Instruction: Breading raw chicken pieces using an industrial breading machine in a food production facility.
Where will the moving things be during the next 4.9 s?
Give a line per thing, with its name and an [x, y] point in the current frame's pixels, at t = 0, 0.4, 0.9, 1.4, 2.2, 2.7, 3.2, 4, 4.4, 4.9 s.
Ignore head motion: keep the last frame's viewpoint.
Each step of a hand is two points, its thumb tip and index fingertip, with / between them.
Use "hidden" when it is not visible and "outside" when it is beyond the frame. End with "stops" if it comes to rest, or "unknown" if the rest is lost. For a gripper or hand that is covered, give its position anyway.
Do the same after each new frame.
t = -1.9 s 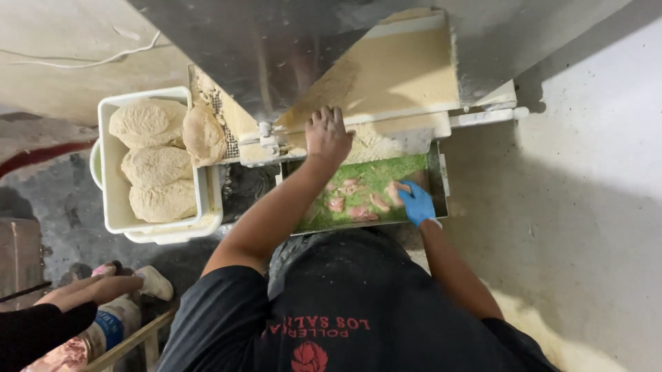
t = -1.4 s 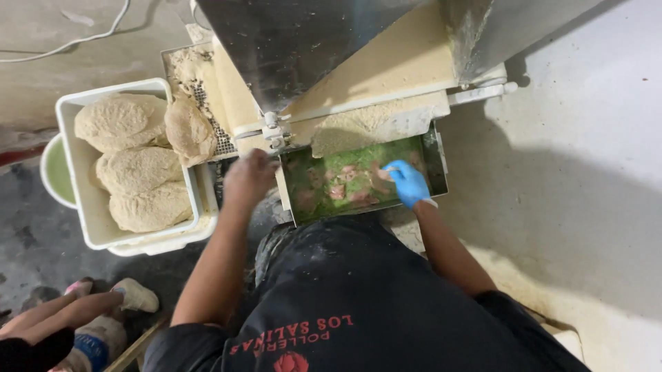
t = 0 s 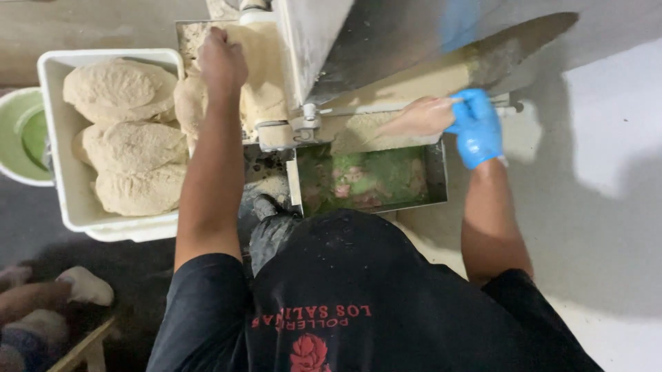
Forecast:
chicken cutlet: [242, 50] [252, 48] [251, 30] [196, 11] [189, 95] stops
chicken cutlet: [418, 119] [427, 80] [427, 80] [427, 80] hidden hidden hidden [210, 56] [234, 0] [231, 41]
chicken cutlet: hidden hidden hidden [371, 186] [383, 179] [375, 178] [383, 160] [379, 170] [382, 171] [387, 171]
left hand: [231, 48]/[231, 45] [236, 27]/[232, 18] outside outside [263, 94]/[255, 81] [259, 78]/[244, 55] [244, 82]/[232, 65] [225, 42]/[217, 24] [211, 4]/outside [188, 30]/[194, 6]
right hand: [457, 104]/[454, 101] [389, 95]/[395, 77] [373, 198]/[383, 177] [370, 198]/[378, 181] [378, 177]/[388, 172] [381, 174]/[379, 168] [376, 158]/[387, 159] [379, 169]/[379, 163] [384, 172]/[388, 161] [391, 169]/[392, 163]

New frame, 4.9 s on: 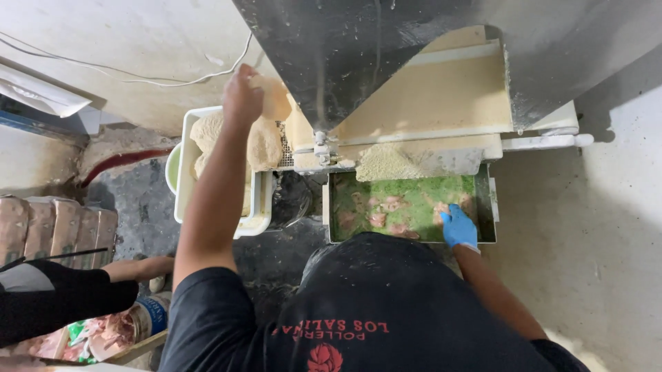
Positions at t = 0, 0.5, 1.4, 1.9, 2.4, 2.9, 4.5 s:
chicken cutlet: [271, 98] [283, 175] [397, 99] [397, 99] hidden hidden [295, 98]
chicken cutlet: [441, 213] [432, 210] [433, 205] [455, 197] [459, 187] [457, 126] hidden
left hand: [250, 94]/[256, 78] [269, 172]/[270, 152] [367, 140]/[376, 126] [343, 203]/[339, 203] [343, 214]/[342, 204] [326, 202]/[323, 195] [281, 92]/[285, 87]
right hand: [443, 210]/[449, 205] [435, 213]/[437, 205] [439, 209]/[442, 201] [460, 198]/[471, 194] [460, 183]/[469, 178] [477, 115]/[486, 110] [455, 222]/[471, 210]

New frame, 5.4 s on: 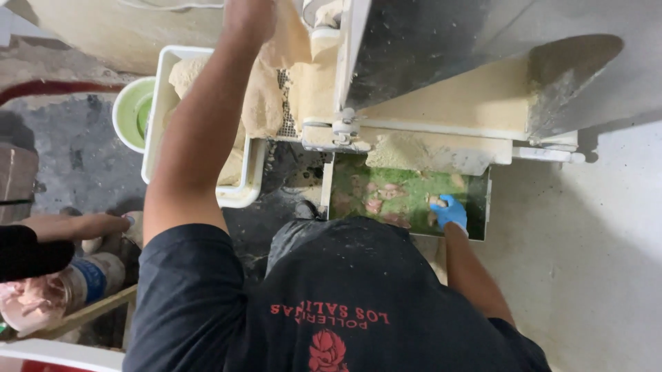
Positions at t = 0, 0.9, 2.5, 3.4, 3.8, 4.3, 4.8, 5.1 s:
chicken cutlet: [289, 36] [257, 89] stops
chicken cutlet: hidden hidden hidden [305, 129] [400, 117] [393, 78] [393, 78] hidden
chicken cutlet: [437, 204] [418, 201] [422, 182] [415, 183] [437, 187] [443, 193] [461, 165] [452, 161]
left hand: [262, 8]/[263, 0] [327, 81]/[321, 74] [254, 10]/[247, 12] [297, 131]/[301, 115] [397, 111]/[408, 95] [369, 110]/[382, 95] [336, 178]/[331, 178] [337, 188]/[338, 184]
right hand: [430, 204]/[439, 198] [417, 207]/[423, 203] [415, 185]/[415, 181] [409, 189]/[416, 182] [419, 190]/[424, 186] [429, 197]/[436, 192] [448, 175]/[453, 169] [449, 174]/[454, 169]

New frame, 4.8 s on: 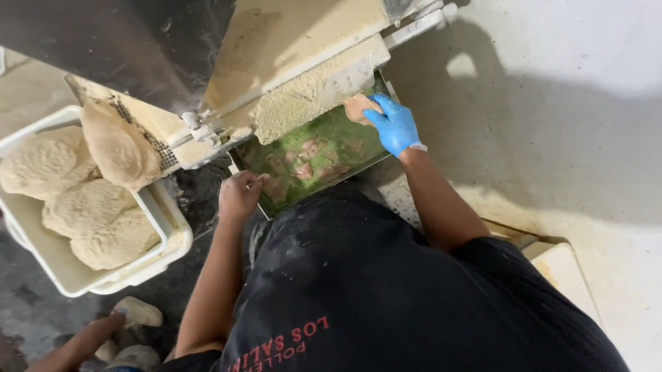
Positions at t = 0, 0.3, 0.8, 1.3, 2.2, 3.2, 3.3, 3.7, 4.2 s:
chicken cutlet: [248, 41] hidden hidden hidden [127, 84] [69, 98] [80, 121] [115, 144] [115, 144]
chicken cutlet: [361, 107] [349, 110] [337, 132] [304, 82] [222, 61] [222, 61] hidden hidden hidden
chicken cutlet: hidden hidden hidden hidden hidden [363, 140] [364, 140] [375, 146] [376, 140]
left hand: [265, 180]/[260, 183] [273, 187]/[272, 182] [260, 186]/[257, 179] [164, 106]/[144, 104] [121, 91]/[121, 84] [34, 90]/[16, 81] [25, 102]/[42, 104] [159, 157]/[132, 141] [189, 81]/[166, 75]
right hand: [365, 111]/[367, 100] [365, 110]/[367, 100] [354, 130]/[359, 118] [346, 65]/[360, 47] [353, 160]/[355, 132] [367, 140]/[375, 131] [370, 137]/[376, 131] [380, 152]/[388, 139] [378, 144]/[386, 129]

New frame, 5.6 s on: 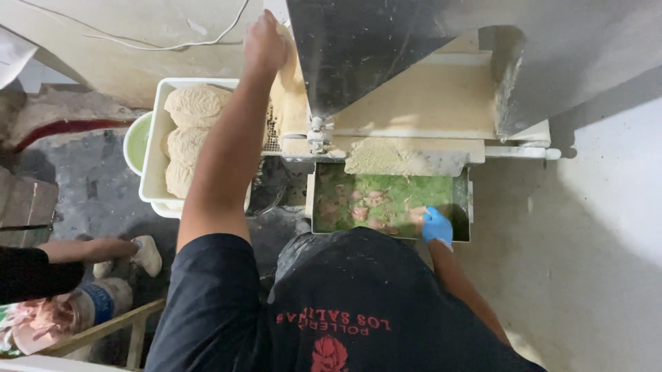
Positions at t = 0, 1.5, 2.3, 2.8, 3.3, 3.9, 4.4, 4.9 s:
chicken cutlet: [289, 57] [383, 113] hidden hidden hidden [306, 94] [297, 93] [290, 87]
chicken cutlet: [417, 215] [420, 209] [404, 216] [398, 208] [393, 171] [419, 101] [376, 71] [376, 71]
left hand: [268, 41]/[274, 27] [377, 143]/[374, 132] [298, 127]/[297, 128] [297, 109]/[298, 113] [299, 92]/[296, 80] [308, 97]/[297, 92] [298, 96]/[290, 91] [280, 73]/[273, 67]
right hand: [428, 214]/[427, 207] [428, 218]/[427, 212] [432, 226]/[436, 223] [419, 227]/[426, 224] [430, 198]/[435, 195] [459, 107]/[472, 101] [356, 187]/[358, 183] [401, 213]/[405, 204]

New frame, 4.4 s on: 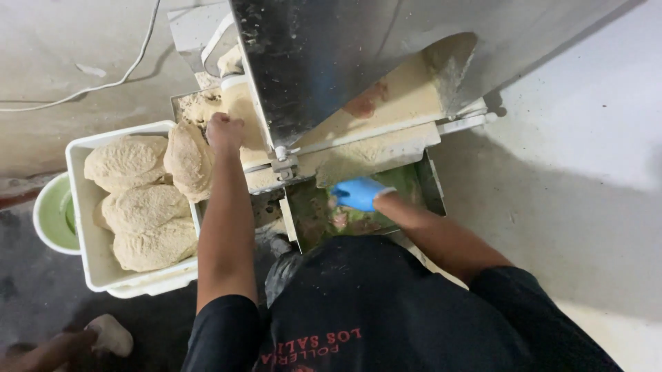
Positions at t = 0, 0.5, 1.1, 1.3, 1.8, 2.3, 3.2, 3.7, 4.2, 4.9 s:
chicken cutlet: [238, 119] [230, 116] [224, 121] [224, 117] [216, 120] [214, 111] [197, 114] [188, 156] stops
chicken cutlet: [365, 101] [365, 101] [340, 111] [356, 102] [400, 78] [382, 94] [343, 116] hidden hidden hidden
left hand: [241, 123]/[230, 119] [216, 106]/[206, 101] [219, 109]/[210, 102] [219, 108]/[208, 101] [214, 103]/[203, 96] [212, 98]/[200, 93] [182, 105]/[184, 102] [131, 120]/[148, 111] [208, 173]/[203, 158] [231, 114]/[227, 120]
right hand: [335, 202]/[334, 196] [376, 207]/[377, 196] [329, 96]/[323, 85] [330, 88]/[327, 78] [378, 84]/[380, 78] [389, 73]/[393, 75] [345, 95]/[353, 90] [371, 220]/[378, 197] [382, 217]/[384, 208] [375, 220]/[380, 209]

